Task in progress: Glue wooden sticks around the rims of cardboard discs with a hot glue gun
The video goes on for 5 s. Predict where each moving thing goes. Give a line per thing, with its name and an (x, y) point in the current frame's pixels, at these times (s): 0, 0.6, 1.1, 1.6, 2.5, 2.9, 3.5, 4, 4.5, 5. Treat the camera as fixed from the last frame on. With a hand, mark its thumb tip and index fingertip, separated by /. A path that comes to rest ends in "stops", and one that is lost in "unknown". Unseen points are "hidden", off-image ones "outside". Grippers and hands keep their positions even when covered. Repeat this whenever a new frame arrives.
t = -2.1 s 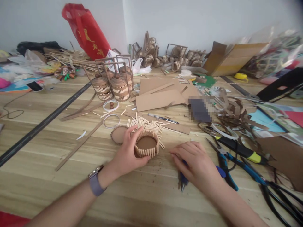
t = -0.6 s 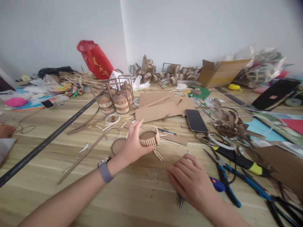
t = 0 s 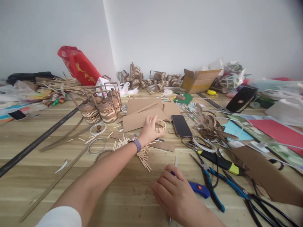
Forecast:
cardboard disc ringed with wooden sticks: (160, 127) (154, 129) (154, 129) (156, 128) (133, 172) (133, 173) (130, 172) (127, 167) stops
cardboard disc with corrugated rim: (103, 157) (103, 157) (108, 167) (100, 173) stops
blue hot glue gun: (193, 188) (193, 188) (193, 188) (193, 188) (182, 185) (178, 184) (179, 183) (169, 192) (168, 200) (161, 202)
left hand: (163, 136)/(157, 116) (132, 143)/(134, 135) (105, 182)/(108, 176) (155, 135)/(155, 133) (122, 180)/(125, 183) (135, 195)/(132, 152) (130, 191)/(131, 153) (129, 183)/(127, 151) stops
right hand: (157, 184)/(155, 193) (158, 187)/(153, 193) (163, 186)/(154, 186) (163, 182)/(156, 188) unknown

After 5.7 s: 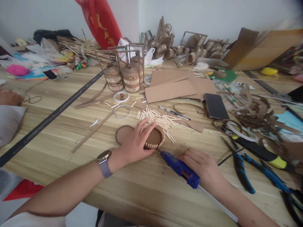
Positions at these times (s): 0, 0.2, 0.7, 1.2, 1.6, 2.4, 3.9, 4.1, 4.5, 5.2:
blue hot glue gun: (181, 168) (181, 168) (181, 168) (181, 168) (181, 168) (182, 169) (185, 175) stops
right hand: (181, 162)/(180, 166) (181, 162)/(180, 166) (181, 162)/(181, 166) (181, 162)/(182, 167) (182, 162)/(182, 166) (183, 161)/(184, 167) (176, 135)/(172, 136) (177, 133)/(171, 133) (173, 135)/(170, 135) (166, 147)/(164, 152)

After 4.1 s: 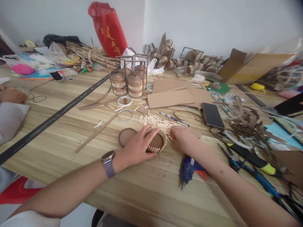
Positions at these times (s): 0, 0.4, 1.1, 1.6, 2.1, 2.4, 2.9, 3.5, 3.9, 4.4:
right hand: (177, 138)/(171, 137) (173, 140)/(170, 140) (168, 150)/(166, 155) (164, 149)/(164, 153) (161, 149)/(162, 152) (162, 149)/(162, 150) (161, 150)/(157, 150) stops

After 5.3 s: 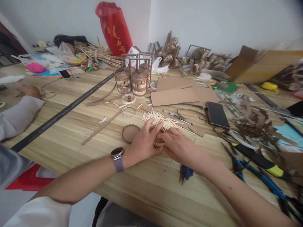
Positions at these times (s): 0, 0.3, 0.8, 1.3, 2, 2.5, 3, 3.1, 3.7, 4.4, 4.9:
cardboard disc ringed with wooden sticks: (160, 139) (160, 139) (159, 139) (158, 139) (157, 140) (157, 140) (158, 139) (158, 139) (160, 137) (165, 129) (197, 112)
blue hot glue gun: (187, 172) (187, 172) (187, 172) (187, 172) (187, 172) (187, 172) (187, 172) (187, 172) (187, 172) (194, 163) (194, 162)
left hand: (159, 147)/(163, 122) (160, 148)/(164, 122) (160, 148)/(163, 122) (159, 147)/(163, 123) (159, 147)/(165, 122) (158, 147)/(164, 123) (159, 147)/(164, 123) (159, 147)/(164, 123) (159, 149)/(163, 123) (165, 140)/(166, 114) (197, 123)/(197, 101)
right hand: (164, 144)/(159, 144) (164, 144)/(159, 143) (163, 145)/(158, 144) (162, 144)/(158, 146) (161, 144)/(157, 145) (161, 144)/(158, 145) (161, 144)/(158, 143) (161, 144)/(158, 143) (172, 144)/(164, 140) (207, 164)/(212, 166) (208, 173)/(208, 166)

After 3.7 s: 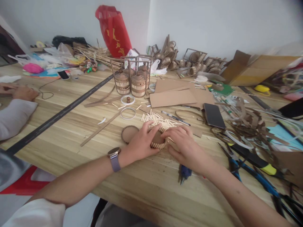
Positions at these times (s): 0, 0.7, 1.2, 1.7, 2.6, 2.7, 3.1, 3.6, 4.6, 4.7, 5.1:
cardboard disc ringed with wooden sticks: (159, 138) (164, 130) (195, 114) stops
cardboard disc with corrugated rim: (130, 134) (130, 134) hidden hidden (137, 137) (140, 139) (157, 153) (156, 146) (187, 162) (189, 167) (201, 163)
blue hot glue gun: (186, 172) (192, 163) (193, 162) (193, 160) (199, 147) (206, 142) (208, 139) (206, 146) (224, 141) (223, 141) (228, 146)
left hand: (157, 149)/(162, 124) (164, 141)/(165, 115) (195, 124)/(195, 103) (193, 116)/(192, 100) (138, 143)/(138, 125) (142, 147)/(144, 127) (161, 172)/(158, 134) (154, 164)/(151, 127) (186, 138)/(193, 166) (191, 142)/(196, 174) (196, 143)/(208, 164)
right hand: (171, 144)/(163, 141) (205, 163)/(210, 165) (206, 172)/(206, 166) (203, 168)/(203, 163) (198, 156)/(195, 153) (202, 155)/(201, 155) (210, 147)/(208, 160) (202, 148)/(201, 159) (208, 148)/(204, 141) (207, 152)/(202, 143) (209, 155)/(205, 148)

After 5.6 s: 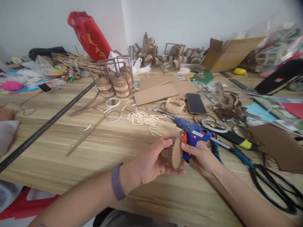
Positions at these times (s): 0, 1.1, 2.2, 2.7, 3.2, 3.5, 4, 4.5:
cardboard disc with corrugated rim: (176, 153) (147, 137) (149, 141) (150, 142) (150, 141) (150, 141) (151, 141) (149, 138)
blue hot glue gun: (191, 133) hidden (186, 154) (185, 156) (186, 156) (186, 156) (187, 154) (187, 153)
left hand: (175, 140)/(182, 141) (148, 128)/(152, 125) (152, 132)/(155, 130) (152, 133)/(155, 130) (153, 133)/(155, 130) (154, 133)/(156, 130) (153, 133)/(155, 129) (158, 138)/(156, 128)

